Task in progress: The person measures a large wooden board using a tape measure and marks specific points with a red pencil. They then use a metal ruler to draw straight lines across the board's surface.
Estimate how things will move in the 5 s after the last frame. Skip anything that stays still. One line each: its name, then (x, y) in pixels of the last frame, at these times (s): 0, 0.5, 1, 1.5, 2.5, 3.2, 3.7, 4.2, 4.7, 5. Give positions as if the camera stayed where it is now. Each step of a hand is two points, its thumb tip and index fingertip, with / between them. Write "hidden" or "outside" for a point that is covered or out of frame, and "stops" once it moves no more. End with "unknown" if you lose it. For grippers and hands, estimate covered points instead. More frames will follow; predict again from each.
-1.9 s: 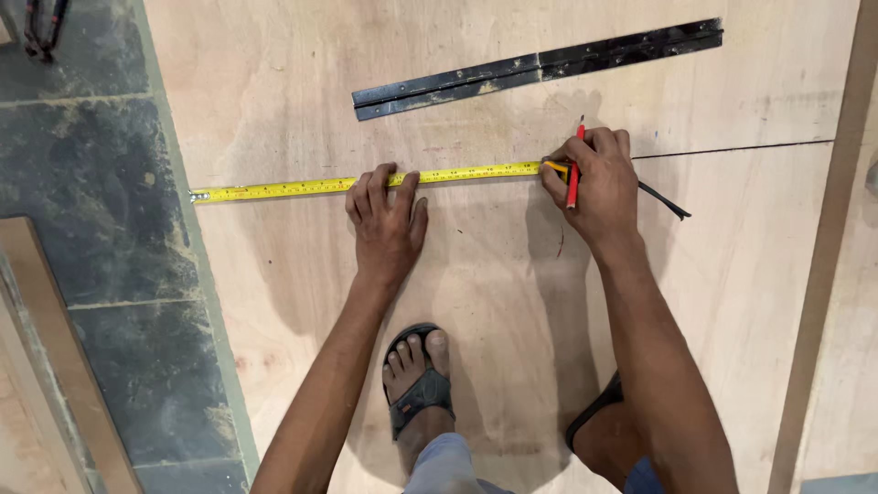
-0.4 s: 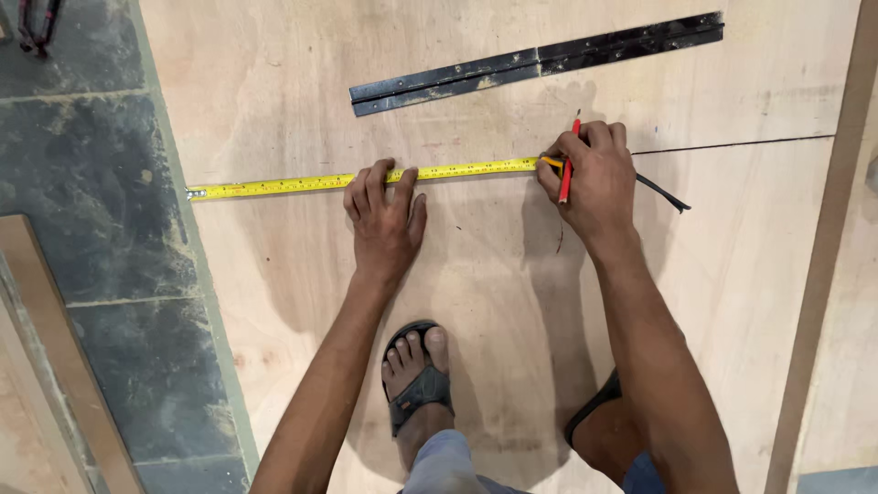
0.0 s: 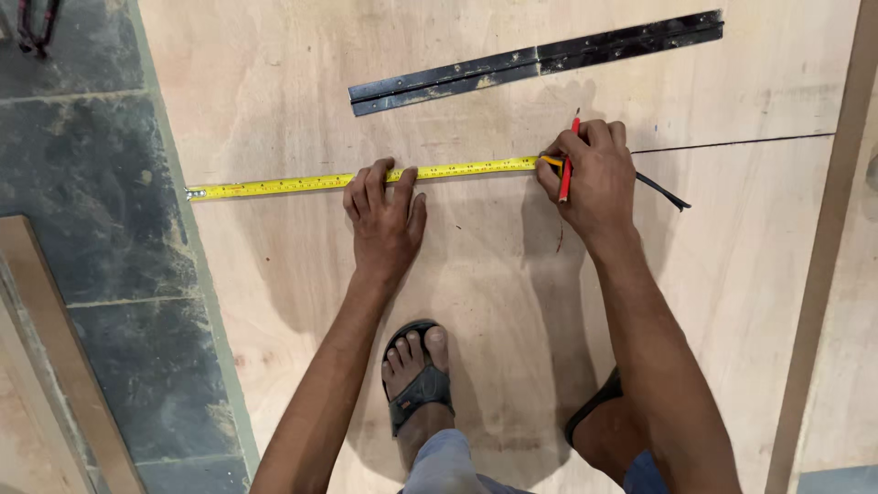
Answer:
left hand: (421, 198)/(412, 171) (421, 198)/(412, 171) (426, 199)/(417, 167) (456, 196)/(450, 166) (468, 196)/(464, 162) stops

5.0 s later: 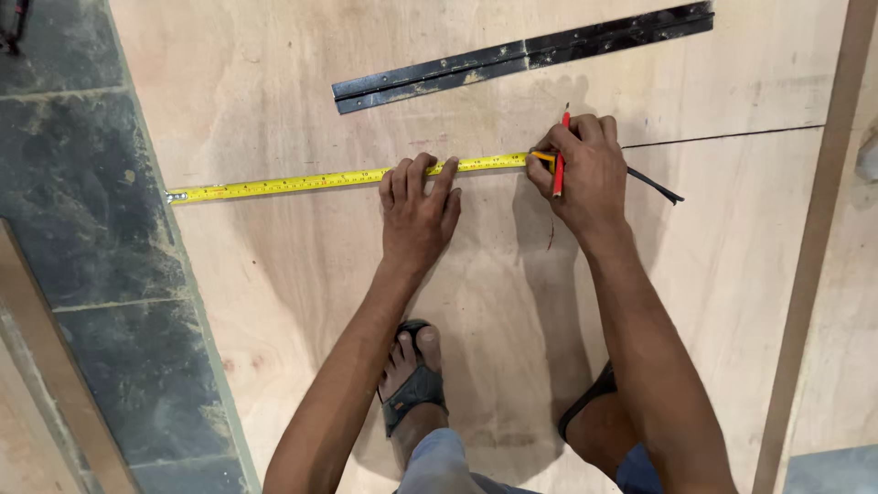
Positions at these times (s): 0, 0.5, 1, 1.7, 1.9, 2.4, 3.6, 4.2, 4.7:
yellow and black tape measure: (545, 158) (549, 159) (514, 167) (479, 171) (647, 105) (686, 157) (635, 125) (597, 128) (598, 134)
red pencil: (561, 152) (565, 153) (542, 159) (513, 191) (781, 162) (779, 154) outside (819, 153) (827, 135)
left hand: (456, 193)/(452, 160) (455, 193)/(451, 160) (456, 229)/(451, 197) (453, 168)/(501, 156) (684, 107)/(629, 131) (720, 151)/(694, 149) (612, 142)/(608, 125) (615, 145)/(613, 128) (620, 149)/(621, 132)
right hand: (529, 161)/(542, 152) (528, 160)/(543, 148) (495, 167)/(510, 151) (475, 185)/(485, 129) (747, 171)/(725, 108) (754, 149)/(807, 105) outside (793, 144)/(793, 130) (788, 135)/(788, 130)

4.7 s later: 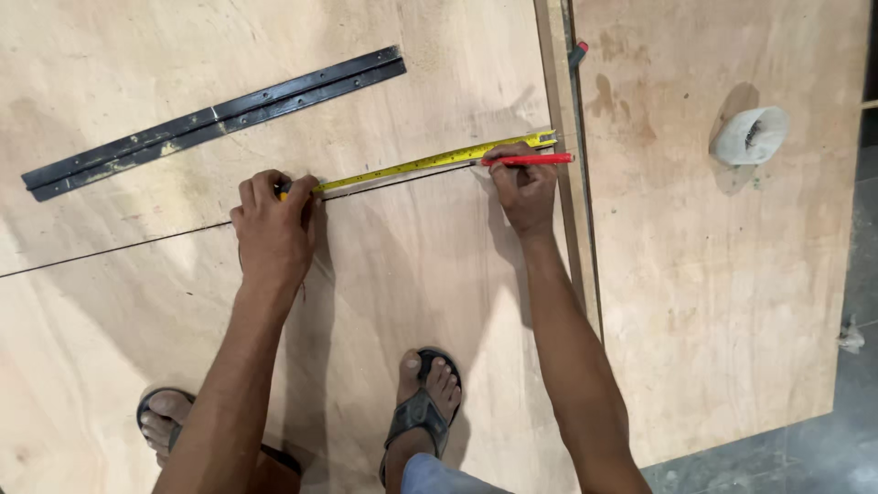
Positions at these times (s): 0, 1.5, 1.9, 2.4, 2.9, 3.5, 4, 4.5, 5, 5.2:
yellow and black tape measure: (284, 191) (339, 190) (348, 189) (349, 185) (350, 182) (349, 184) (344, 183) stops
red pencil: (527, 161) (515, 162) (607, 162) (616, 171) (618, 178) (545, 177) (531, 162) stops
left hand: (318, 201)/(314, 184) (354, 187)/(354, 176) (371, 184)/(371, 173) (368, 184)/(373, 171) (362, 187)/(371, 169) (365, 187)/(374, 170) stops
right hand: (496, 164)/(491, 159) (523, 156)/(506, 141) (604, 143)/(600, 130) (604, 148)/(599, 132) (610, 155)/(598, 137) (516, 170)/(513, 161) (504, 162)/(497, 154) stops

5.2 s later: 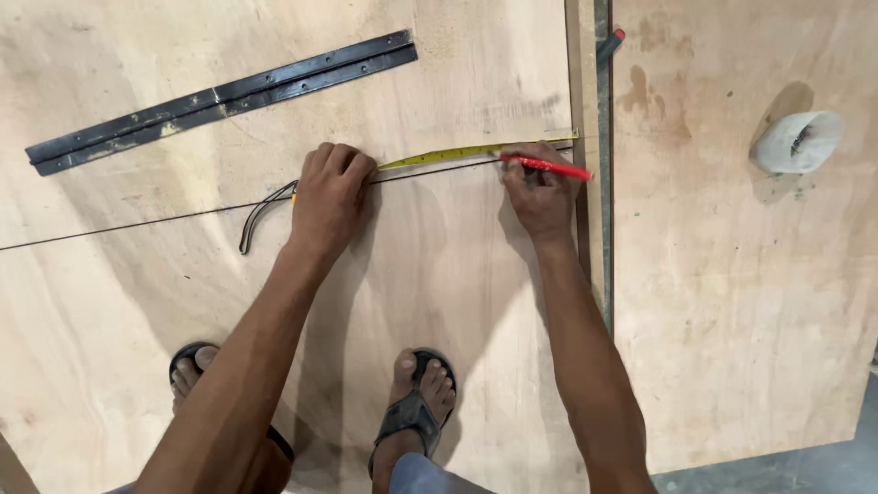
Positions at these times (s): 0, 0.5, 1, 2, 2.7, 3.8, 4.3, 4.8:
yellow and black tape measure: (340, 178) (334, 173) (351, 231) (39, 273) outside (105, 250) (157, 240) (140, 244)
red pencil: (543, 165) (547, 175) (546, 177) (434, 146) outside (105, 237) outside outside
left hand: (370, 179)/(370, 170) (335, 173)/(336, 162) (343, 179)/(351, 189) (25, 135)/(63, 173) outside (103, 302)/(91, 267) (151, 297)/(146, 263) (137, 293)/(128, 257)
right hand: (511, 162)/(507, 153) (519, 174)/(512, 168) (518, 177)/(511, 174) (400, 141)/(363, 132) outside (92, 245)/(94, 226) outside outside

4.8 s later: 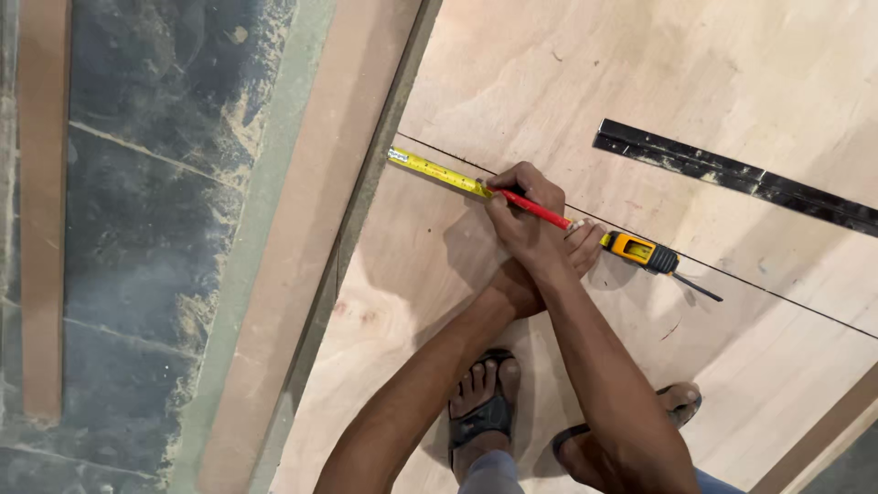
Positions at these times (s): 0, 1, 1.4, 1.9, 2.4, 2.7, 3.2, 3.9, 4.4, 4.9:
yellow and black tape measure: (641, 252) (640, 251) (641, 250) (642, 251) (642, 251) (642, 249) (622, 240) (697, 189) (821, 111) outside
red pencil: (528, 206) (532, 203) (535, 190) (537, 186) (541, 189) (545, 184) (635, 253) (727, 201) (825, 138) outside
left hand: (570, 274)/(593, 244) (570, 272)/(594, 242) (574, 275)/(597, 244) (573, 275)/(596, 244) (573, 275)/(596, 244) (577, 276)/(597, 244) (572, 272)/(585, 241) (616, 113)/(643, 60) outside outside
right hand: (497, 190)/(498, 183) (501, 187)/(500, 182) (505, 177)/(505, 171) (510, 169)/(509, 162) (505, 169)/(506, 165) (512, 165)/(508, 160) (617, 234)/(629, 226) (707, 168)/(710, 172) (808, 101)/(853, 93) outside

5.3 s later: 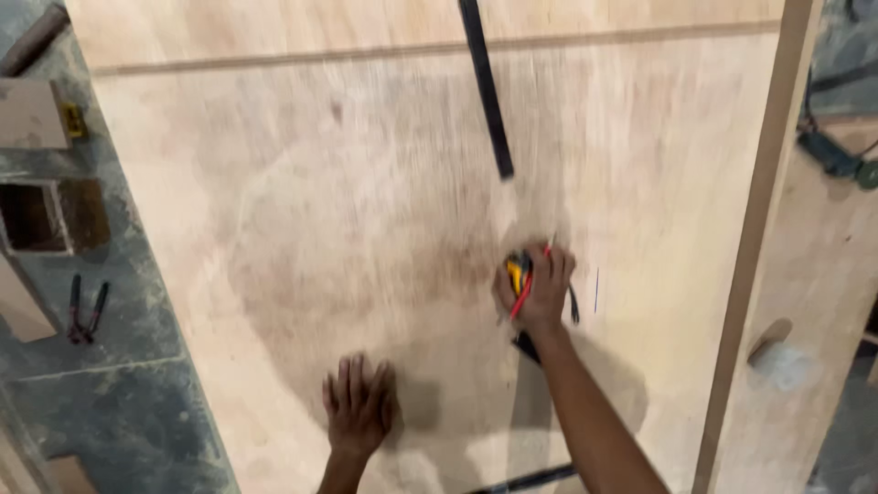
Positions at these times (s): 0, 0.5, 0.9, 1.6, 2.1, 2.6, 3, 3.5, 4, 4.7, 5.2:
yellow and black tape measure: (519, 273) (521, 281) (481, 101) (503, 223) (403, 191) (306, 108) (324, 88) (317, 95) (318, 98) (312, 72) (308, 64)
red pencil: (530, 284) (531, 291) (483, 128) (528, 214) (650, 146) (690, 121) (586, 134) (526, 100) (527, 98) (531, 101) (532, 127)
narrow black metal strip: (486, 85) (486, 85) (469, 51) (483, 273) stops
left hand: (386, 393)/(381, 363) (381, 381)/(379, 355) (381, 392)/(377, 368) (499, 199)/(489, 160) (423, 206)/(419, 167) (324, 109)/(317, 90) (345, 102)/(340, 84) (351, 108)/(347, 85) (351, 110)/(347, 89) (347, 89)/(342, 61) (345, 84)/(340, 59)
right hand: (503, 269)/(528, 245) (503, 276)/(529, 246) (475, 123)/(489, 96) (499, 194)/(492, 189) (642, 119)/(631, 101) (691, 99)/(695, 79) (566, 113)/(567, 93) (492, 94)/(492, 87) (493, 90)/(492, 82) (494, 99)/(491, 91) (495, 119)/(492, 117)

